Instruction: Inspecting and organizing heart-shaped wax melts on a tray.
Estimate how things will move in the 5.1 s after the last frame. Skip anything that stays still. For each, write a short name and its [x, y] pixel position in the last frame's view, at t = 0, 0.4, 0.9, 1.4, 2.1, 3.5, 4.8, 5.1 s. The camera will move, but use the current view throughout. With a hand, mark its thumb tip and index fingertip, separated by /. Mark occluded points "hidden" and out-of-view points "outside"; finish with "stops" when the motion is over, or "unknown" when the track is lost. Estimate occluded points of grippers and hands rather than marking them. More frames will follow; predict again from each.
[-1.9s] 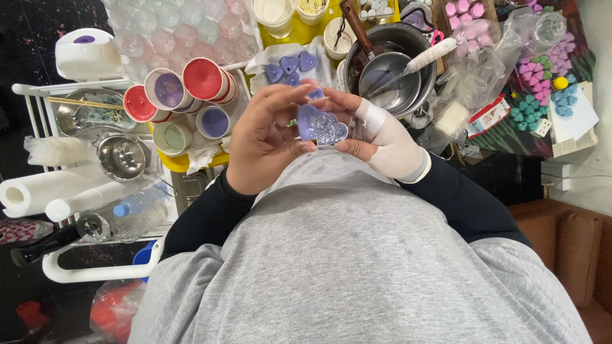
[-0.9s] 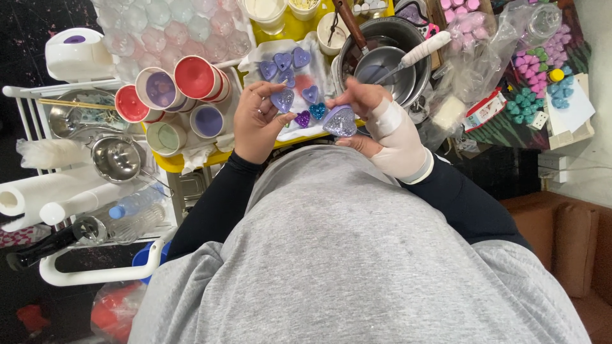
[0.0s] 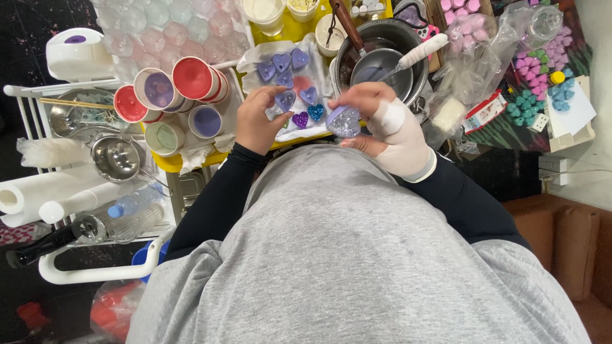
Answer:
lavender wax heart covered in silver glitter: [343, 121] [350, 119] [353, 123] [351, 121] [324, 138] [325, 134] [314, 138] [313, 138]
left hand: [291, 115]/[284, 90] [291, 111]/[286, 88] [294, 109]/[286, 90] [298, 107]/[283, 86] [291, 132]/[324, 110] [301, 136]/[331, 118] [296, 110]/[322, 130] [296, 110]/[325, 136]
right hand: [342, 151]/[340, 104] [349, 148]/[359, 85] [353, 149]/[360, 99] [352, 147]/[359, 93] [327, 163]/[325, 117] [331, 181]/[321, 102] [326, 189]/[308, 115] [329, 180]/[322, 98]

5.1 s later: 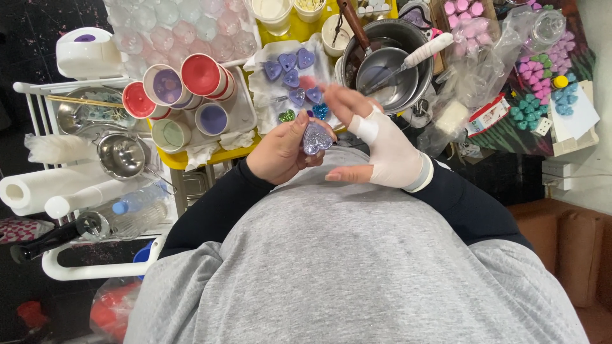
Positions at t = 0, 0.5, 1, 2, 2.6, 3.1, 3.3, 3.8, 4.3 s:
lavender wax heart covered in silver glitter: [317, 139] [316, 139] [319, 134] [322, 128] [316, 125] [313, 122] [315, 123] [308, 124] [309, 126]
left hand: [300, 111]/[328, 137] [298, 115]/[324, 133] [293, 119]/[330, 120] [314, 139]/[314, 111] [311, 139]/[310, 110] [307, 135]/[305, 107] [311, 140]/[304, 112] [302, 138]/[313, 98] [307, 141]/[316, 101]
right hand: [332, 181]/[326, 99] [327, 188]/[313, 108] [340, 164]/[352, 67] [332, 181]/[327, 107] [333, 174]/[341, 85] [332, 180]/[326, 96] [330, 177]/[331, 88] [323, 186]/[316, 101] [321, 178]/[325, 91]

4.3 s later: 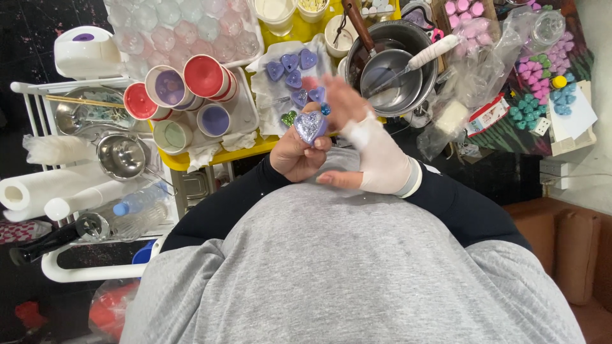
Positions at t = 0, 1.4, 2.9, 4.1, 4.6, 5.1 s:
lavender wax heart covered in silver glitter: [310, 126] [330, 133] [326, 151] [366, 117] [379, 117] [376, 123]
lavender wax heart with sparse glitter: [299, 97] [299, 97] [299, 97] [299, 97] [299, 97] [310, 89]
left hand: [308, 141]/[317, 101] [326, 143]/[314, 132] [311, 150]/[336, 135] [297, 112]/[292, 96] [312, 102]/[298, 85] [307, 101]/[294, 81]
right hand: [321, 178]/[326, 91] [337, 186]/[331, 104] [339, 177]/[313, 124] [365, 141]/[363, 97] [378, 140]/[379, 98] [375, 145]/[372, 104]

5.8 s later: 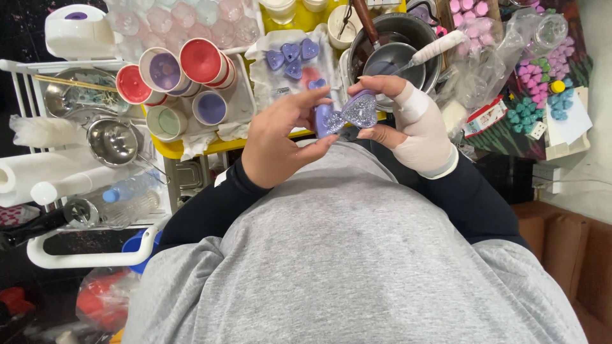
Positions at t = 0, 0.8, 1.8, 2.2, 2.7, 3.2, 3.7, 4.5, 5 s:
lavender wax heart covered in silver glitter: [361, 110] [360, 123] [362, 127] [360, 125] [361, 129] [367, 120] [368, 122] [370, 119] [377, 116]
lavender wax heart with sparse glitter: [328, 120] [333, 117] [337, 114] [337, 112] [338, 112] [341, 115] [346, 126] stops
left hand: [333, 139]/[325, 89] [345, 137]/[320, 85] [350, 130]/[326, 81] [351, 130]/[324, 80] [350, 131]/[324, 82] [354, 134]/[326, 82] [346, 148]/[320, 72] stops
right hand: [360, 137]/[362, 83] [353, 147]/[358, 103] [356, 141]/[350, 115] [354, 136]/[349, 109] [359, 138]/[348, 116] [362, 129]/[361, 106] [370, 130]/[359, 110] [374, 132]/[352, 125] [368, 137]/[375, 101]

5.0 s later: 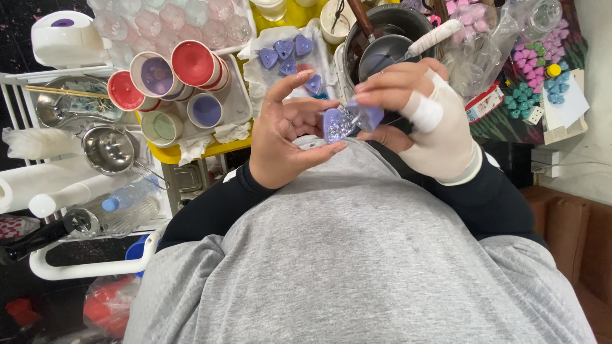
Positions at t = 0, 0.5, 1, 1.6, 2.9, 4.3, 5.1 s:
lavender wax heart covered in silver glitter: [366, 116] [358, 97] [382, 103] [386, 106] [343, 107] [338, 121] [347, 117]
lavender wax heart with sparse glitter: [336, 125] [307, 113] [293, 81] [291, 86] stops
purple glitter wax heart: hidden hidden [302, 107] [302, 107] [307, 116] [319, 131] [324, 129]
left hand: [339, 149]/[305, 73] [319, 130]/[310, 98] [298, 91]/[290, 74] [298, 91]/[279, 73] [310, 130]/[304, 102] [326, 144]/[323, 107] [328, 143]/[326, 106]
right hand: [358, 137]/[363, 102] [357, 123]/[361, 76] [381, 126]/[386, 84] [386, 129]/[389, 88] [343, 134]/[342, 86] [350, 133]/[323, 128] [347, 136]/[338, 117]

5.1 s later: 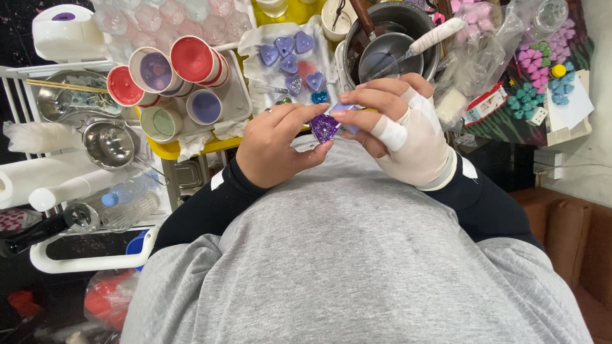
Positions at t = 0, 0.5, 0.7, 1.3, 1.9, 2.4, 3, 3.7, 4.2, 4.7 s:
lavender wax heart covered in silver glitter: [346, 116] [359, 101] [359, 102] [363, 100] [357, 101] [367, 103] [359, 106] [336, 105] [329, 104] [331, 115]
purple glitter wax heart: [323, 127] [327, 124] [325, 121] [306, 129] [305, 131] [300, 107] [297, 105] [297, 105] hidden hidden
green glitter wax heart: [284, 101] [284, 101] [284, 101] [284, 101] [284, 101] hidden hidden [278, 106] [301, 117] [309, 122]
left hand: [327, 141]/[325, 104] [328, 140]/[326, 106] [326, 139]/[324, 102] [314, 143]/[306, 119] [309, 151]/[307, 118] [304, 120]/[297, 99] [303, 118]/[292, 91] [288, 118]/[267, 101] [308, 133]/[296, 104] [317, 140]/[303, 108]
right hand: [346, 135]/[337, 116] [355, 128]/[368, 82] [354, 130]/[365, 84] [361, 124]/[363, 74] [355, 126]/[358, 78] [364, 128]/[370, 82] [357, 133]/[359, 85] [336, 131]/[333, 85] [328, 130]/[329, 78] [332, 127]/[317, 104]

